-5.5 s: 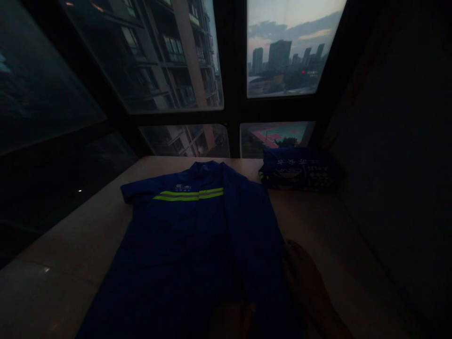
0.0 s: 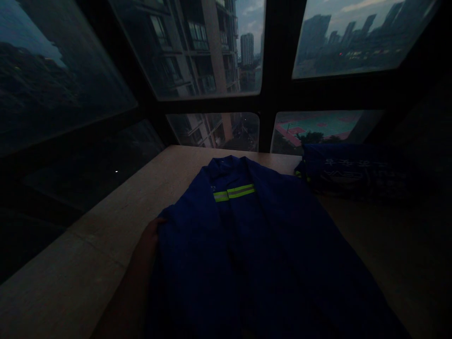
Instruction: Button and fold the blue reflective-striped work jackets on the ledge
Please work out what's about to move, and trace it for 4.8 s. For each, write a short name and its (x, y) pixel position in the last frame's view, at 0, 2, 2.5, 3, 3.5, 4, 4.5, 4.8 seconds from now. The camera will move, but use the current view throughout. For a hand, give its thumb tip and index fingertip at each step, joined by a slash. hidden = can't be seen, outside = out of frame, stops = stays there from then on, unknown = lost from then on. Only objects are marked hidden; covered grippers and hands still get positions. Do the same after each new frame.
blue work jacket with reflective stripes: hidden hidden hidden (245, 255) (241, 248) (241, 241) (240, 244) (239, 247)

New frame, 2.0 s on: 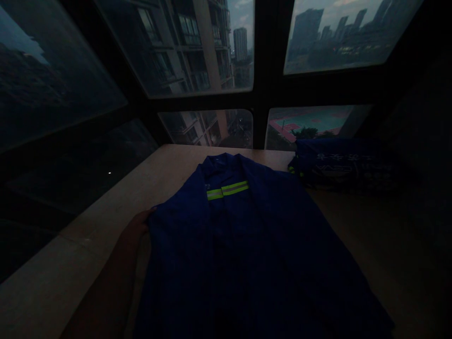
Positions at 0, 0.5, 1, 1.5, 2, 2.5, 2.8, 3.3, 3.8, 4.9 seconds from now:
blue work jacket with reflective stripes: hidden hidden (241, 250) (237, 243) (236, 237) (235, 240) (235, 242) (233, 246) (230, 247) (216, 251)

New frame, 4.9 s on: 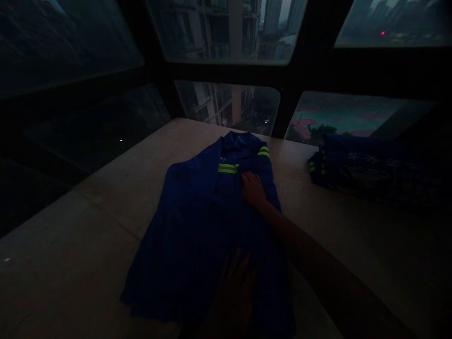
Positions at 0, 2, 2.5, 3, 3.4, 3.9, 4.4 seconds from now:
blue work jacket with reflective stripes: (219, 231) (255, 239) (259, 237) (275, 225) (278, 225) (278, 221) (281, 221)
left hand: (237, 294)/(259, 268) (196, 302)/(186, 283) unknown
right hand: (245, 185)/(240, 176) (274, 186)/(268, 176) (196, 202)/(194, 195) unknown

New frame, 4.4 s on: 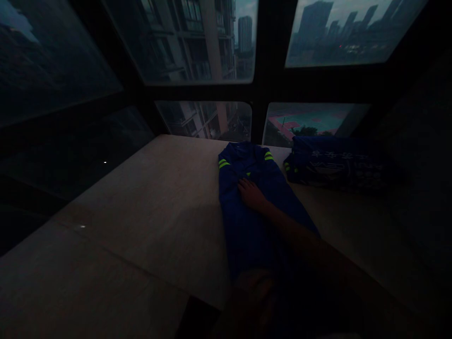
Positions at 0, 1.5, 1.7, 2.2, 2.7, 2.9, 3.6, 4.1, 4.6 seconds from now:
blue work jacket with reflective stripes: (263, 221) (260, 225) (260, 225) (258, 230) (261, 237) (264, 241) (266, 244) (264, 225) (245, 204)
left hand: (271, 303)/(277, 285) (237, 187)/(231, 177) (237, 187)/(231, 177) (249, 199)/(249, 185) (257, 210)/(259, 197) unknown
right hand: (242, 194)/(238, 186) (252, 253)/(244, 234) (252, 252)/(244, 234) (252, 251)/(244, 232) (263, 297)/(252, 265) outside/(262, 317) outside/(272, 324) (260, 229)/(249, 217) unknown

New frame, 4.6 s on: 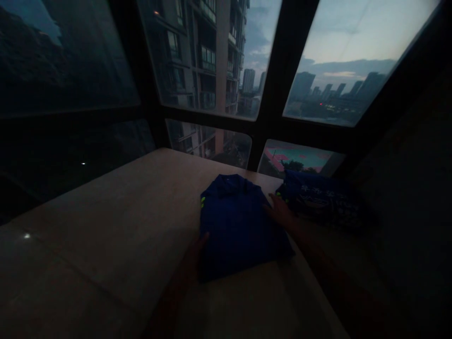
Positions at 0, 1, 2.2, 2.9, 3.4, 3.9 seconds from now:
blue work jacket with reflective stripes: (240, 228) (244, 242) (246, 259) (253, 291) (253, 292) (245, 239)

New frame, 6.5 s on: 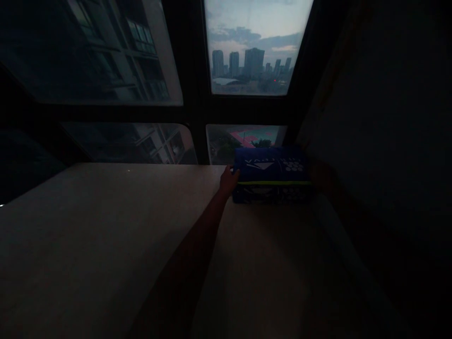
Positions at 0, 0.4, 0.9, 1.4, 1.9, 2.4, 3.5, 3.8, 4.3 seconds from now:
left hand: (239, 171)/(235, 167) (233, 257)/(237, 255) (214, 310)/(218, 307) (215, 314)/(221, 306) (215, 315)/(220, 312) stops
right hand: (304, 165)/(306, 166) (264, 248)/(259, 243) (237, 311)/(235, 311) (226, 303)/(223, 304) (227, 306)/(223, 307) stops

